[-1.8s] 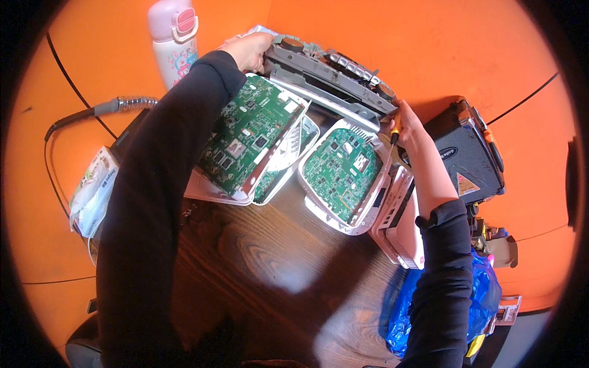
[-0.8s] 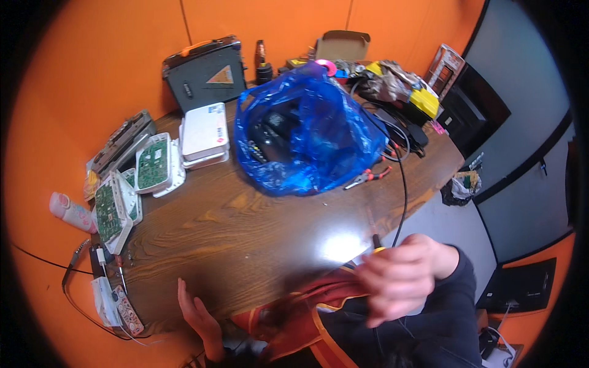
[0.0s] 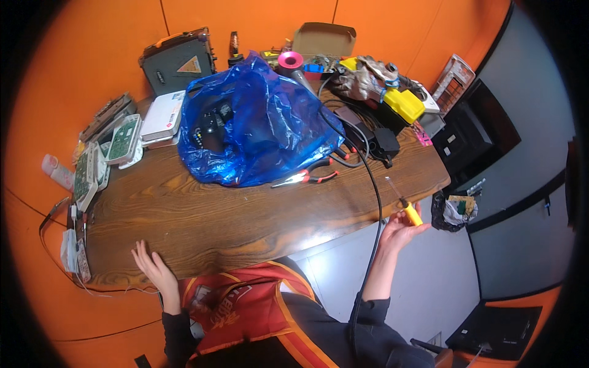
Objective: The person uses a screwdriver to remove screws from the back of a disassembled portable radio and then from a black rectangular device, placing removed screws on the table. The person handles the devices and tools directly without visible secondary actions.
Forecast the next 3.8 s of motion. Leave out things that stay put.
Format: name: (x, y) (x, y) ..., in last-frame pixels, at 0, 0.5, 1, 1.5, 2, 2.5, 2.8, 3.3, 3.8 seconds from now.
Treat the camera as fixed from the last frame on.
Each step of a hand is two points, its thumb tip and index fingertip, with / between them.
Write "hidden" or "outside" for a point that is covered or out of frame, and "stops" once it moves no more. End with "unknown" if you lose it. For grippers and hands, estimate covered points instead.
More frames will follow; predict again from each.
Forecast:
yellow-handled screwdriver: (408, 208) (391, 188) (399, 193) (398, 195) (394, 185) (395, 179) (400, 176) (403, 175) (403, 184)
left hand: (153, 252)/(143, 240) (351, 312)/(367, 313) (308, 302)/(328, 306) (255, 325)/(274, 333) outside outside outside outside (122, 221)/(127, 230)
right hand: (430, 224)/(418, 202) (399, 194)/(398, 187) (406, 199)/(405, 194) (402, 203)/(403, 195) (396, 190)/(398, 183) (396, 182)/(400, 175) (399, 179)/(403, 173) (402, 177)/(404, 172) (402, 189)/(405, 183)

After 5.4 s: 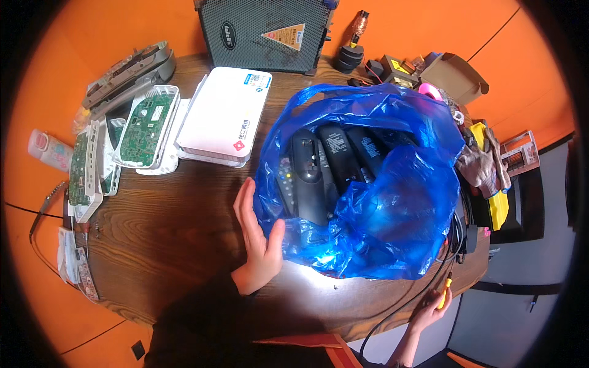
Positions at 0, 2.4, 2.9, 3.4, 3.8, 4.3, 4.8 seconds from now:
yellow-handled screwdriver: (446, 288) hidden (447, 284) (451, 285) (433, 162) outside (143, 26)
blue plastic bag of remote controls: (357, 180) (376, 175) stops
orange-handled pliers: outside outside outside outside outside outside (129, 60)
right hand: (443, 293)/(449, 286) (449, 286)/(452, 277) (445, 288)/(448, 280) (454, 291)/(454, 283) (551, 214)/(545, 192) outside (154, 56)/(127, 33)

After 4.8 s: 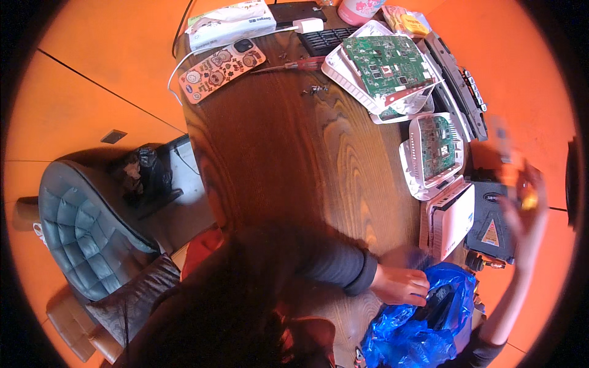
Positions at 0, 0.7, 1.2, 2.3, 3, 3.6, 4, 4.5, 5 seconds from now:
yellow-handled screwdriver: (528, 198) (321, 120) (319, 116) (351, 178) (504, 243) (502, 252) (505, 246) (500, 248) (505, 241)
orange-handled pliers: (507, 161) (287, 115) (287, 112) (296, 103) stops
left hand: (410, 304)/(419, 302) (410, 301)/(422, 301) (411, 298)/(425, 299) (409, 292)/(425, 294) (396, 288)/(417, 291) stops
right hand: (509, 201)/(526, 167) (317, 134)/(310, 96) (316, 131)/(308, 94) (364, 166)/(347, 122) (502, 243)/(516, 232) (499, 241)/(512, 241) (498, 239)/(520, 227) (489, 243)/(516, 230) (492, 242)/(521, 219)

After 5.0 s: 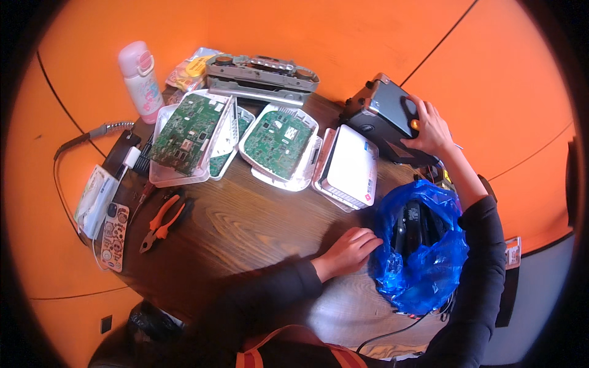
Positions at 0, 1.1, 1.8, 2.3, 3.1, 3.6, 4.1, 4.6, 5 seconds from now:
yellow-handled screwdriver: (416, 126) (464, 294) (406, 288) (382, 284) (389, 297) (422, 351) (407, 347) (399, 342) (399, 341)
black box speaker with metal corners: (390, 121) (368, 246) (277, 305) (284, 290) (297, 289) (296, 300) stops
left hand: (367, 253)/(381, 242) (249, 242)/(313, 236) (195, 317)/(214, 305) (200, 300)/(212, 284) (201, 295)/(216, 284) outside outside outside outside
right hand: (407, 139)/(410, 95) (432, 300)/(479, 258) (351, 291)/(357, 267) (349, 290)/(352, 267) (362, 297)/(359, 287) (452, 363)/(442, 344) (436, 347)/(419, 344) (429, 343)/(413, 338) (429, 342)/(413, 337)

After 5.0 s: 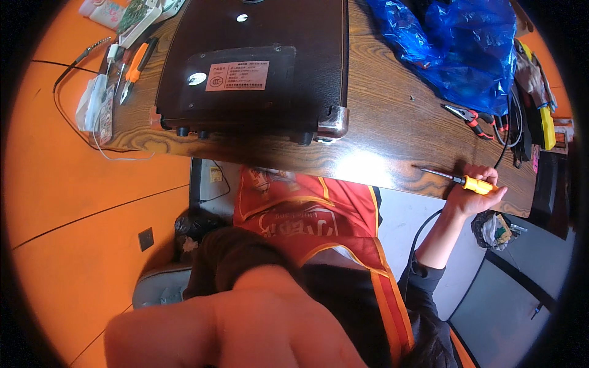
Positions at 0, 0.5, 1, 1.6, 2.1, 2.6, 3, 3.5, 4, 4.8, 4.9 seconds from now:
yellow-handled screwdriver: (465, 181) (467, 180) (470, 194) (359, 151) (219, 175) (252, 118) (221, 95) (429, 47) (502, 28) hidden hidden
black box speaker with metal corners: (253, 61) (253, 61) (253, 61) (254, 49) (244, 6) (175, 8) (148, 12) (185, 14) outside outside outside
right hand: (507, 189)/(484, 176) (508, 189)/(486, 174) (508, 182)/(486, 171) (346, 129)/(348, 83) (219, 152)/(167, 38) (99, 106)/(90, 53) (103, 101)/(91, 62) unknown

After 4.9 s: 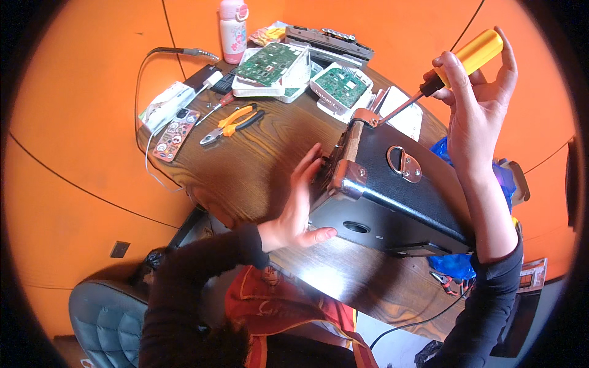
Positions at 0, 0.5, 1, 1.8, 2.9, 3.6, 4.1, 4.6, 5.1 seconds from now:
yellow-handled screwdriver: (442, 76) (439, 68) (453, 80) (448, 78) (451, 77) (446, 74) (436, 63) (431, 53) (421, 46)
black box speaker with metal corners: (394, 189) (404, 177) (393, 178) (396, 180) stops
left hand: (335, 232)/(314, 158) (330, 217)/(341, 158) (328, 221)/(342, 154) (328, 221)/(339, 153) (326, 220)/(339, 153) (326, 220)/(338, 151) (316, 176)/(321, 109) (395, 93)/(405, 87) (387, 95)/(391, 84)
right hand: (449, 62)/(484, 35) (447, 62)/(494, 16) (471, 67)/(494, 29) (487, 64)/(484, 21) (476, 69)/(494, 33) (466, 68)/(489, 27) (459, 54)/(496, 10) (431, 49)/(481, 14) (418, 52)/(463, 5)

